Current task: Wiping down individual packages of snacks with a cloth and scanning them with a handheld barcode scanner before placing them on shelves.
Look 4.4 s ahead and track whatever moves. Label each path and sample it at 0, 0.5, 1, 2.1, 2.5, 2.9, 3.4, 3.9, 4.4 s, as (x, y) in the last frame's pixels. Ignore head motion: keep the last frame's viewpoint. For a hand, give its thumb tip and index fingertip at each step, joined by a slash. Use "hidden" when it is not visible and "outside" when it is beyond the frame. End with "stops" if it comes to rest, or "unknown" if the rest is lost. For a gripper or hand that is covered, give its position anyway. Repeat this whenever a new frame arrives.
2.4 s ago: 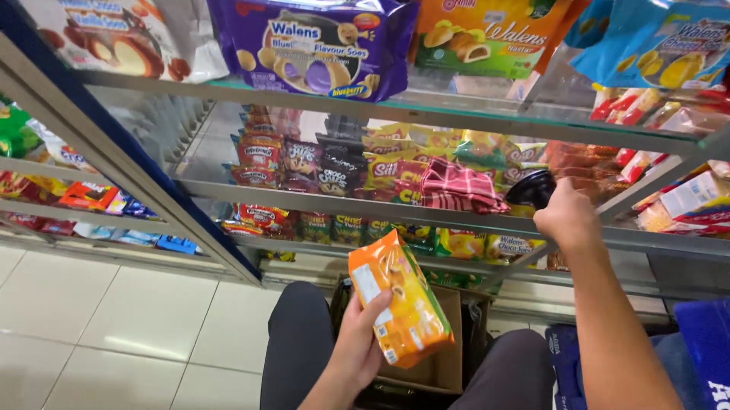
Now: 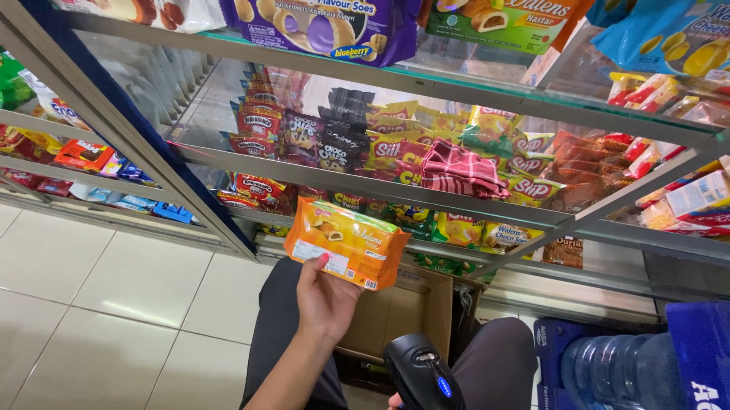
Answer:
orange Walens Nastar snack pack: (346, 243) (345, 241) (342, 237) (342, 221) (339, 217) (339, 221) (347, 229) (344, 228) (340, 226)
black handheld barcode scanner: hidden hidden (411, 359) (396, 303) (390, 296) (392, 307) (406, 313) (399, 311) (395, 316)
left hand: (323, 256)/(338, 233) (321, 254)/(338, 234) (326, 252)/(333, 228) (333, 239)/(326, 219) (334, 238)/(330, 220) (333, 246)/(335, 229) (340, 254)/(343, 225) (336, 253)/(340, 228) (327, 247)/(333, 226)

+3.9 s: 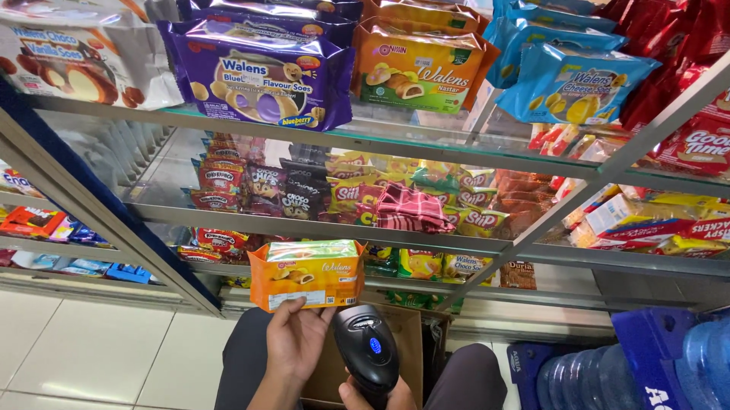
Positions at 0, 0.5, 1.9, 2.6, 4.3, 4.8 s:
orange Walens Nastar snack pack: (307, 274) (303, 273) (302, 271) (298, 271) (293, 275) (278, 274)
black handheld barcode scanner: (366, 351) (363, 357) (362, 359) (365, 350) (427, 321) (408, 368)
left hand: (300, 298)/(303, 274) (291, 294)/(297, 273) (291, 294)/(297, 275) (292, 295)/(297, 273) (321, 304)/(289, 281) (310, 302)/(277, 278)
right hand: (347, 388)/(354, 362) (345, 394)/(352, 363) (346, 398)/(351, 376) (347, 383)/(354, 367) (399, 326)/(405, 318) unknown

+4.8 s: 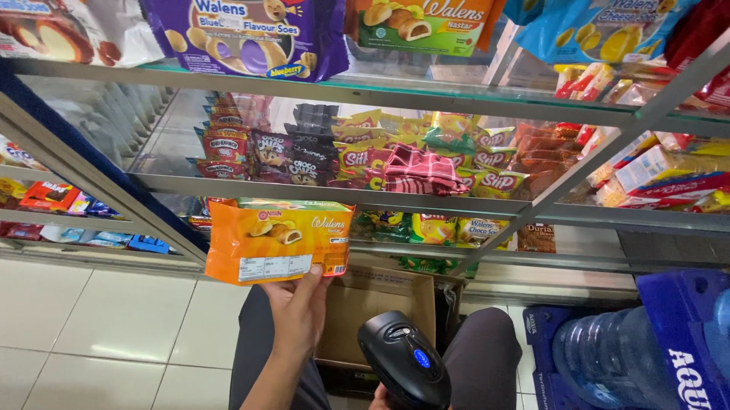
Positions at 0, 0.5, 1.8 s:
orange Walens Nastar snack pack: (279, 240) (279, 241) (310, 241)
black handheld barcode scanner: (419, 331) (408, 356) (479, 167)
left hand: (314, 268)/(279, 245) (314, 271)/(280, 246) (340, 278)/(307, 249)

